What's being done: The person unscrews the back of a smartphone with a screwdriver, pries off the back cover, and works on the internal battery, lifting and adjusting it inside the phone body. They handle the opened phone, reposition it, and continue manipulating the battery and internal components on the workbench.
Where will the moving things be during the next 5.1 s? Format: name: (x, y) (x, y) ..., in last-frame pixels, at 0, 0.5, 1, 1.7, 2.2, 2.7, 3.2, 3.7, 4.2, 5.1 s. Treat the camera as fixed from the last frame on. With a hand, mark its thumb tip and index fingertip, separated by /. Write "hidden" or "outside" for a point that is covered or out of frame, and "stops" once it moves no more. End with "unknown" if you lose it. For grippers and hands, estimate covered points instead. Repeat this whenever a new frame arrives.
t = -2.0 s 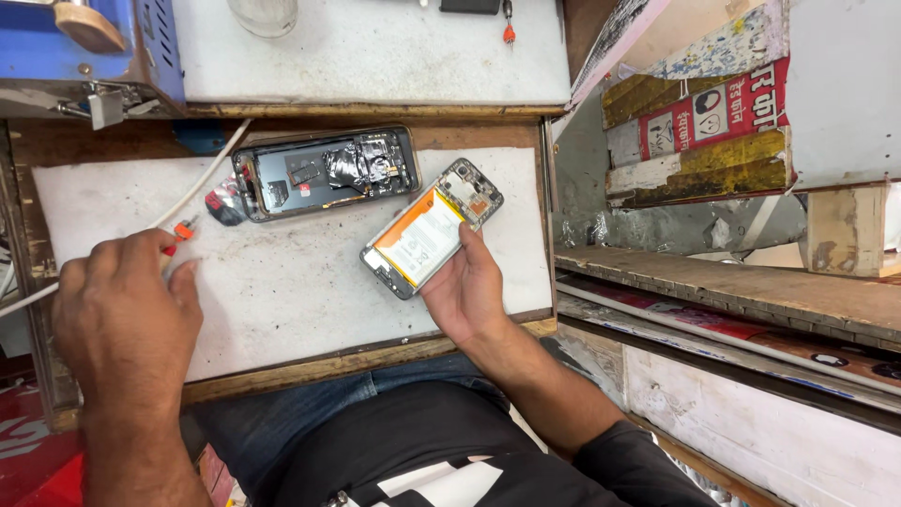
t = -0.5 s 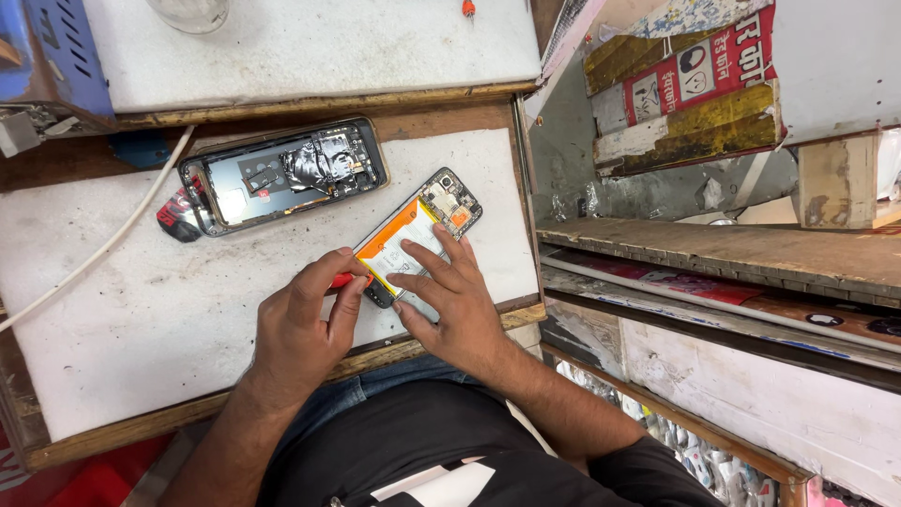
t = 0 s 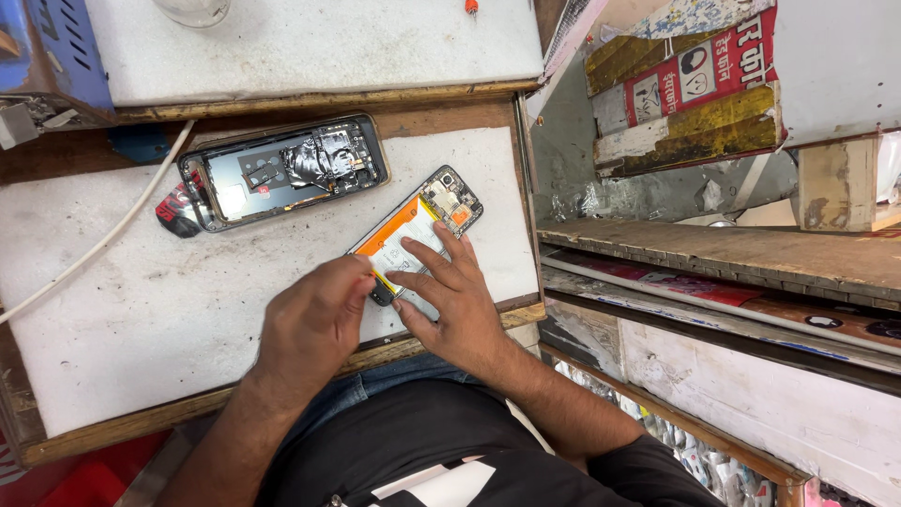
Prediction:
opened smartphone with orange and white battery: (415, 235) (413, 235) (413, 234) (413, 231) (415, 230) (417, 227) (419, 226) (429, 209) (429, 209) (410, 250)
red and orange screwdriver: (355, 285) (372, 291) (387, 296) hidden hidden hidden hidden (264, 267) (93, 291) (108, 296)
left hand: (377, 281)/(361, 257) (379, 299)/(386, 284) (394, 309)/(408, 287) (381, 283)/(361, 272) (373, 277)/(370, 271) (374, 272)/(379, 262) (382, 279)/(369, 250) (287, 257)/(247, 234) (114, 268)/(25, 251) (347, 291)/(373, 253)
right hand: (399, 306)/(392, 278) (400, 305)/(397, 277) (403, 309)/(397, 269) (405, 301)/(402, 271) (391, 293)/(391, 266) (391, 284)/(390, 258) (390, 285)/(390, 261) (333, 255)/(334, 240) (337, 165)/(313, 145) (504, 209)/(498, 167)

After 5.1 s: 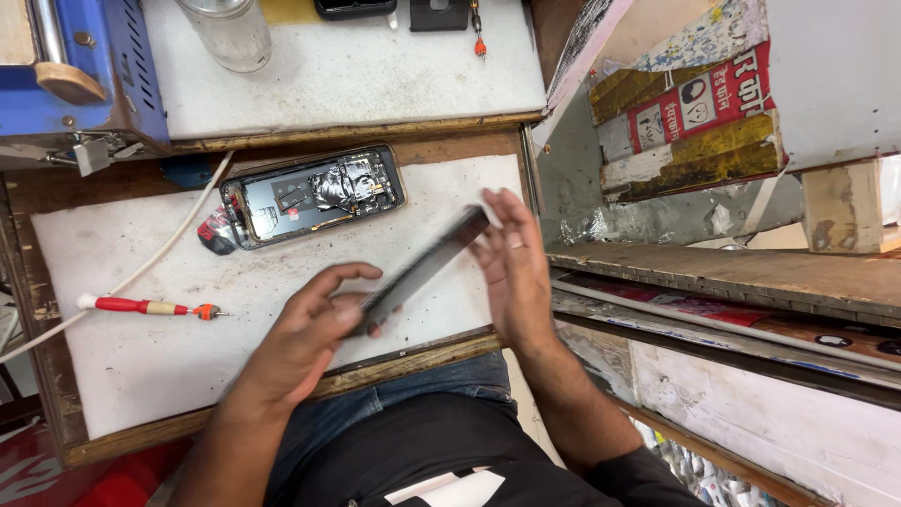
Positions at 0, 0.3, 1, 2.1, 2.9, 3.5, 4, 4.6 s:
opened smartphone with orange and white battery: (422, 270) (341, 259) (399, 290) (381, 298) (389, 300) (388, 305) (400, 303) (404, 296)
left hand: (365, 307)/(388, 273) (282, 319)/(345, 284) (416, 395)/(366, 342) (380, 310)/(391, 290) (366, 310)/(373, 288) (367, 311)/(370, 298) (375, 317)/(387, 296) (391, 322)/(389, 296)
right hand: (511, 232)/(505, 193) (425, 249)/(402, 191) (420, 300)/(376, 201) (397, 331)/(372, 324) (400, 329)/(370, 307) (404, 331)/(369, 298) (411, 306)/(382, 279) (404, 297)/(374, 286)

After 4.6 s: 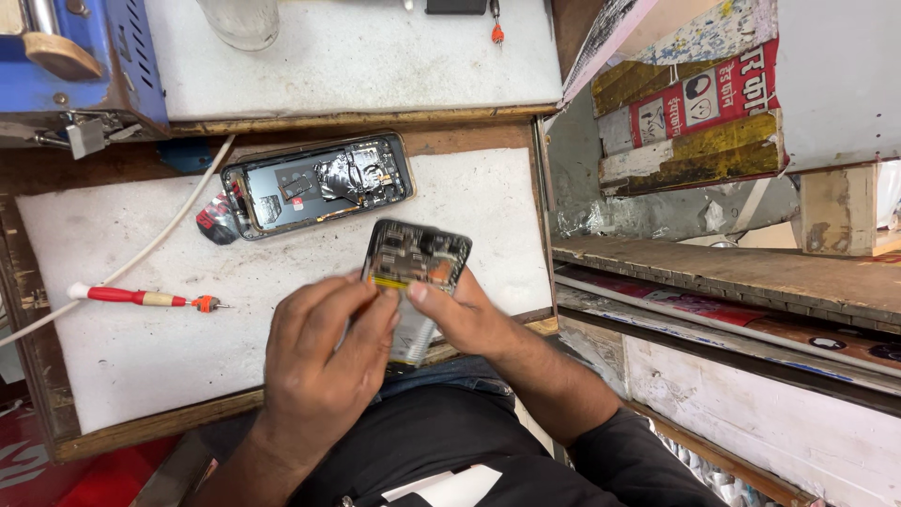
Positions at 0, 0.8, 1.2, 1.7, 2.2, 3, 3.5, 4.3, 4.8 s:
opened smartphone with orange and white battery: (410, 290) (371, 262) (364, 269) stops
clear spray bottle: (241, 20) (241, 20) (241, 20) (445, 144) (537, 37) (558, 34) stops
left hand: (395, 315)/(395, 289) (363, 304)/(379, 258) (291, 116)/(206, 12) (456, 172)/(434, 91) (293, 246)/(252, 196) (223, 289)/(214, 272) (224, 291)/(221, 277) (239, 291)/(237, 276) (258, 302)/(247, 279)
right hand: (408, 290)/(376, 276) (463, 221)/(453, 196) (445, 223)/(436, 203) (431, 210)/(492, 131) (488, 67)/outside outside outside unknown

